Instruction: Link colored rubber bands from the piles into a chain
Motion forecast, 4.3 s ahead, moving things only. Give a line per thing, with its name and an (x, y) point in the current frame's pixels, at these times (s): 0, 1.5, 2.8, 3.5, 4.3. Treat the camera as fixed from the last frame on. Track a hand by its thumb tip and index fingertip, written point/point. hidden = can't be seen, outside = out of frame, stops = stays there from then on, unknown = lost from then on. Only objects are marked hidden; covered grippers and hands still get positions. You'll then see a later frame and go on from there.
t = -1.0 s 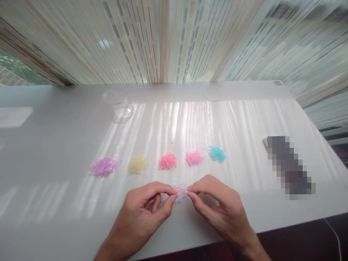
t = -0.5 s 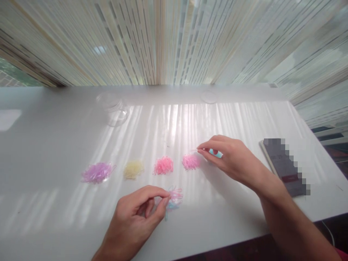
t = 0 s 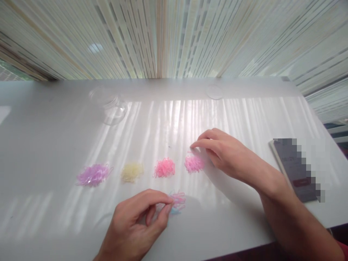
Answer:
tangle of mixed-color rubber bands: (177, 202) (177, 202) (167, 212) stops
left hand: (166, 203)/(170, 205) (162, 197)/(163, 196) (154, 214)/(161, 213) (155, 217)/(163, 218) (157, 220)/(160, 221)
right hand: (207, 150)/(194, 155) (209, 149)/(195, 152) (177, 218)/(169, 211) (171, 218)/(172, 216) (173, 222)/(171, 224)

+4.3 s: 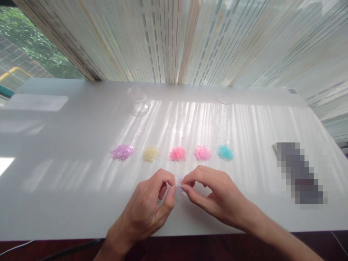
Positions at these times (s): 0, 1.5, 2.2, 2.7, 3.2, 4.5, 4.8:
blue rubber band: (178, 186) (234, 158) (234, 149) hidden hidden hidden hidden
pink rubber band: hidden hidden hidden (176, 186) (176, 183) (203, 145) (201, 145)
left hand: (172, 187)/(174, 189) (171, 181)/(172, 183) (168, 181)/(172, 181) (171, 190)/(174, 190) (167, 186)/(173, 187) (196, 146)/(199, 146) (194, 145)/(197, 148)
right hand: (185, 187)/(183, 189) (237, 159)/(234, 161) (239, 154)/(234, 156) (182, 190)/(177, 189) (183, 188)/(178, 187) (219, 163)/(216, 156) (219, 163)/(216, 156)

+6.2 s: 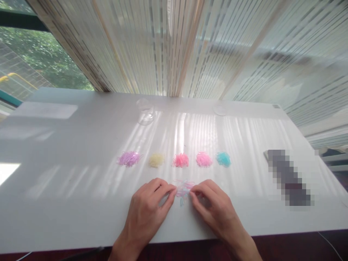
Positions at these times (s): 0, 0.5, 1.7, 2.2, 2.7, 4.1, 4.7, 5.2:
yellow rubber band: hidden (180, 188) (161, 148) hidden hidden hidden hidden hidden
blue rubber band: hidden hidden hidden hidden hidden (186, 185) (224, 172) (231, 155)
left hand: (172, 189)/(175, 192) (175, 190)/(179, 191) (156, 146)/(159, 151) (150, 145)/(158, 141) (153, 148)/(163, 145) (180, 188)/(184, 187) (178, 188)/(182, 188) (179, 187)/(181, 189)

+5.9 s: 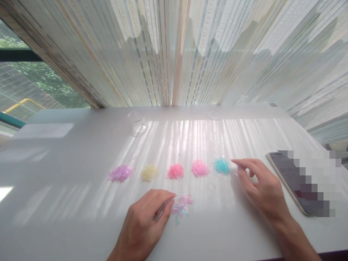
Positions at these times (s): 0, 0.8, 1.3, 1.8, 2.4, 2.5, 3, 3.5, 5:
tangle of mixed-color rubber bands: (182, 205) (180, 204) (178, 204) (177, 205) (176, 206) (176, 206) (178, 206) (174, 204) (178, 210)
yellow rubber band: hidden hidden hidden hidden hidden hidden (171, 202) (143, 175) hidden
left hand: (168, 202)/(175, 199) (168, 208)/(174, 209) (170, 207)/(175, 202) (165, 216)/(166, 219) (167, 219)/(169, 224) (169, 219)/(171, 222) (164, 205)/(167, 207) (137, 178)/(137, 178) (171, 207)/(176, 206)
right hand: (241, 170)/(232, 164) (193, 203)/(186, 205) (189, 207)/(181, 200) (191, 205)/(183, 203) (185, 217)/(178, 208) (183, 216)/(177, 211) (188, 206)/(183, 207) (188, 205)/(182, 208) (187, 205)/(181, 204)

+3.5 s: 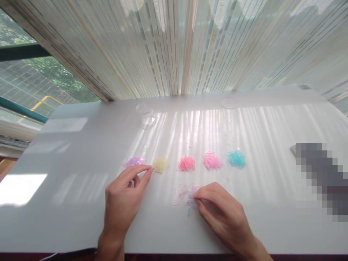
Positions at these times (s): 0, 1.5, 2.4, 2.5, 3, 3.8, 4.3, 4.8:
tangle of mixed-color rubber bands: (186, 196) (191, 202) (197, 198) stops
blue rubber band: hidden (191, 194) (212, 186) (231, 174) (248, 153) hidden hidden hidden
left hand: (149, 170)/(150, 170) (184, 199)/(189, 198) (193, 196)/(197, 195) (192, 197)/(195, 195) (189, 196)/(191, 195) (188, 198)/(191, 197) (180, 201)/(183, 196) (185, 215)/(187, 215)
right hand: (202, 198)/(195, 200) (200, 198)/(194, 196) (223, 190)/(219, 191) (242, 178)/(237, 177) (254, 156)/(248, 152) (236, 161)/(229, 157) (244, 161)/(237, 154) (203, 212)/(201, 212)

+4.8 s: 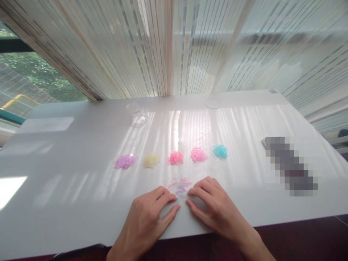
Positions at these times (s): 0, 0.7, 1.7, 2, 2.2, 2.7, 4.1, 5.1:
blue rubber band: hidden (181, 193) (225, 147) hidden hidden hidden hidden hidden
left hand: (174, 203)/(176, 203) (174, 196)/(179, 197) (177, 200)/(180, 202) (178, 196)/(181, 202) (177, 194)/(180, 199) (177, 193)/(180, 194) (170, 186)/(175, 184) (167, 188)/(169, 180)
right hand: (190, 198)/(188, 198) (188, 197)/(183, 191) (230, 148)/(227, 150) (236, 148)/(229, 145) (227, 161)/(221, 157) (186, 193)/(183, 192) (187, 184)/(182, 184) (189, 185)/(183, 183)

